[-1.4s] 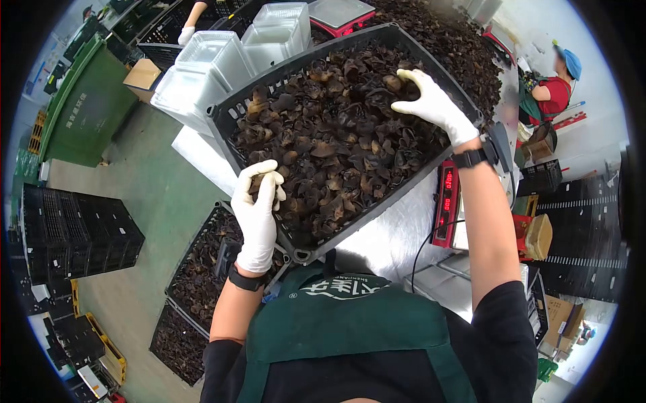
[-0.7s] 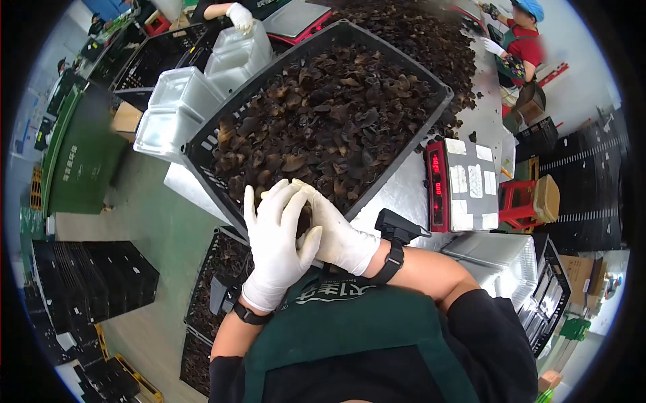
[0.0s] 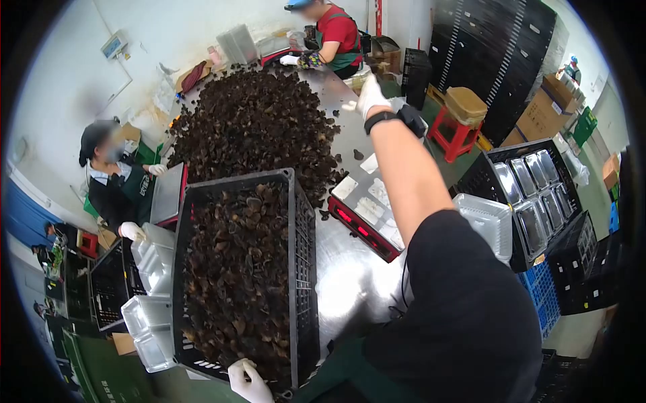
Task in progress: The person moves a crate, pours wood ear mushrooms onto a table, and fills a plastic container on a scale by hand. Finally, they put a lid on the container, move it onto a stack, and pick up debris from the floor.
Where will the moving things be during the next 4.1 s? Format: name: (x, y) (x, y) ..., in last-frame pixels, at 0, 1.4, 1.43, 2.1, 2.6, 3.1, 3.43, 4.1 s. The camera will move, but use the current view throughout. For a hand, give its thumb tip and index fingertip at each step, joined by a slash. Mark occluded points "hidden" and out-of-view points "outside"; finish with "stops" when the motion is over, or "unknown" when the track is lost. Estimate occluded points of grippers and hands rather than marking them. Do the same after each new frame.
black plastic mushroom crate: (245, 277) (266, 316) (266, 313) (234, 217) (226, 148) (224, 130) (229, 149) (256, 284)
left hand: (246, 362)/(249, 364) outside/(249, 402) (269, 402)/(248, 402) (230, 298)/(212, 301) (208, 183)/(195, 187) (205, 156)/(195, 163) (211, 194)/(200, 199) (258, 367)/(244, 369)
right hand: (360, 74)/(350, 80) (340, 396)/(344, 389) (339, 396)/(343, 388) (294, 256)/(305, 263) (251, 137)/(262, 143) (244, 121)/(254, 125) (256, 154)/(267, 158) (329, 352)/(341, 343)

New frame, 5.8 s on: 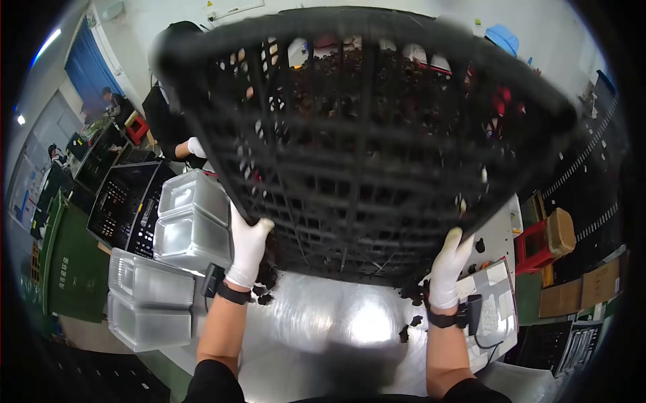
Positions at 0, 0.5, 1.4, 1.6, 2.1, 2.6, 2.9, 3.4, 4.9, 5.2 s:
black plastic mushroom crate: (353, 151) (360, 121) (382, 115) (379, 121) (393, 155) (400, 190) (396, 209) (413, 184) (316, 337) (316, 328)
left hand: (270, 214)/(251, 187) (261, 140)/(260, 126) (299, 54)/(307, 55) (297, 56)/(306, 56) (265, 164)/(274, 130) (268, 216)/(271, 170) (262, 236)/(267, 178) (248, 281)/(256, 208) (204, 330)/(195, 320) (226, 398)/(220, 389)
right hand: (452, 224)/(462, 204) (465, 117)/(460, 116) (466, 61)/(459, 59) (467, 82)/(466, 80) (497, 207)/(493, 172) (475, 286)/(479, 243) (463, 310)/(467, 273) (466, 328)/(474, 284) outside/(415, 392) outside/(416, 387)

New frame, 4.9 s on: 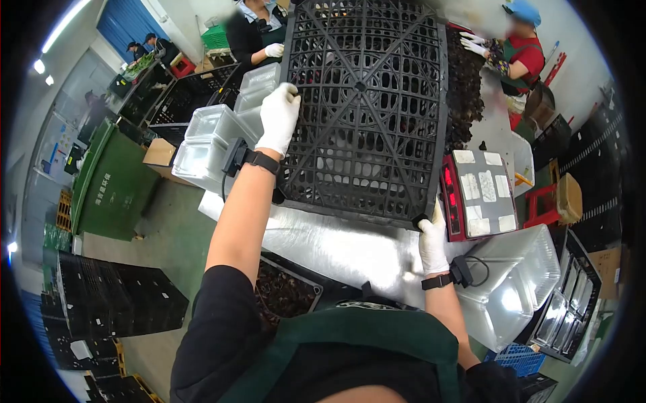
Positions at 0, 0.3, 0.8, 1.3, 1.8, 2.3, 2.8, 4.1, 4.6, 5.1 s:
black plastic mushroom crate: (361, 111) (360, 121) (365, 110) (374, 132) (600, 254) hidden hidden hidden hidden hidden
left hand: (300, 94)/(296, 89) (297, 142)/(296, 135) (271, 142)/(263, 131) (265, 187)/(268, 176) (317, 207)/(319, 180) (521, 349)/(538, 338) outside unknown

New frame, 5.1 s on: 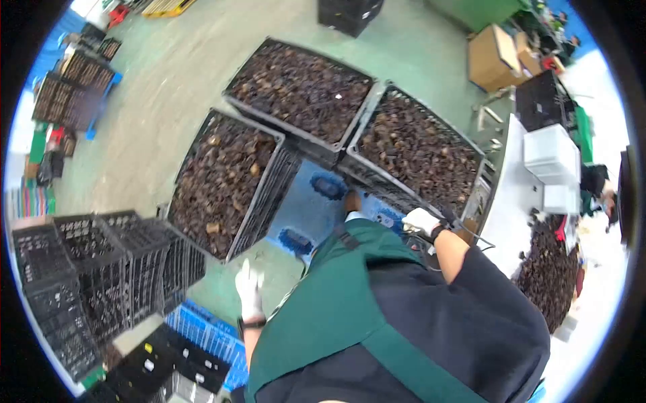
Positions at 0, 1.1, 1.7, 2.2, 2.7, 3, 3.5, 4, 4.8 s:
black plastic mushroom crate: (419, 153) (419, 153) (422, 165) (419, 165) (420, 160) (419, 164) (443, 181) (473, 186) (497, 201)
left hand: (246, 263)/(252, 273) (377, 138)/(374, 137) (390, 122)/(392, 109) (383, 118)/(379, 110) (387, 119)/(381, 111) (381, 122)/(376, 114) (394, 117)/(393, 111) (446, 96)/(449, 89) (485, 109)/(476, 98)
right hand: (402, 222)/(406, 228) (458, 233)/(456, 236) (477, 192)/(478, 197) (477, 188)/(473, 194) (476, 189)/(472, 195) (475, 193)/(472, 199) (508, 214)/(504, 221) (526, 251)/(530, 250) (539, 275)/(533, 283)

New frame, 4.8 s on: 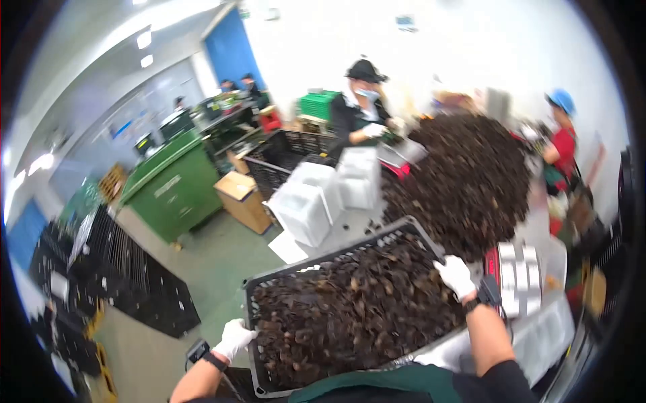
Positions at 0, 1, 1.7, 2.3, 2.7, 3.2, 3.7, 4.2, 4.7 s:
black plastic mushroom crate: (353, 307) (400, 244) (394, 250) (391, 248) (391, 251) (389, 251) (385, 254) (386, 253) (383, 262)
dark wood ear mushroom piece: hidden hidden hidden hidden hidden hidden (330, 259) (354, 263) hidden
left hand: (256, 332)/(248, 333) (332, 275)/(313, 269) (321, 230)/(317, 216) (321, 236)/(322, 223) stops
right hand: (432, 263)/(442, 265) (466, 177)/(465, 176) (367, 328)/(367, 323) (365, 328)/(367, 314) (361, 329)/(367, 314) (362, 329)/(366, 318) (331, 269)/(332, 266) (358, 254)/(357, 260) (386, 262)/(391, 268)

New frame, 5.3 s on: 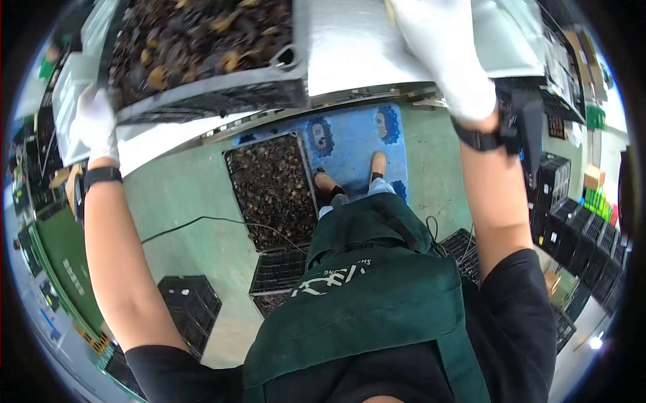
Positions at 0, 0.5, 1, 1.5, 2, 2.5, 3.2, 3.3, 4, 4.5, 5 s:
black plastic mushroom crate: (207, 50) outside outside outside outside outside outside outside hidden hidden hidden
left hand: (99, 90)/(92, 85) (204, 175)/(192, 166) (519, 130)/(518, 124) (586, 144)/(592, 142) (589, 120)/(592, 113) (587, 112)/(585, 104) (584, 74)/(581, 70) (581, 69)/(577, 66) (576, 58)/(572, 59) (534, 36)/(532, 40) (500, 27)/(498, 27)
right hand: outside (468, 233)/(467, 239) (511, 236)/(510, 238) (474, 228)/(472, 229) (521, 201)/(521, 204) (547, 130)/(547, 133) (532, 65)/(532, 65) (533, 53)/(534, 54) (501, 5)/(503, 7) outside outside

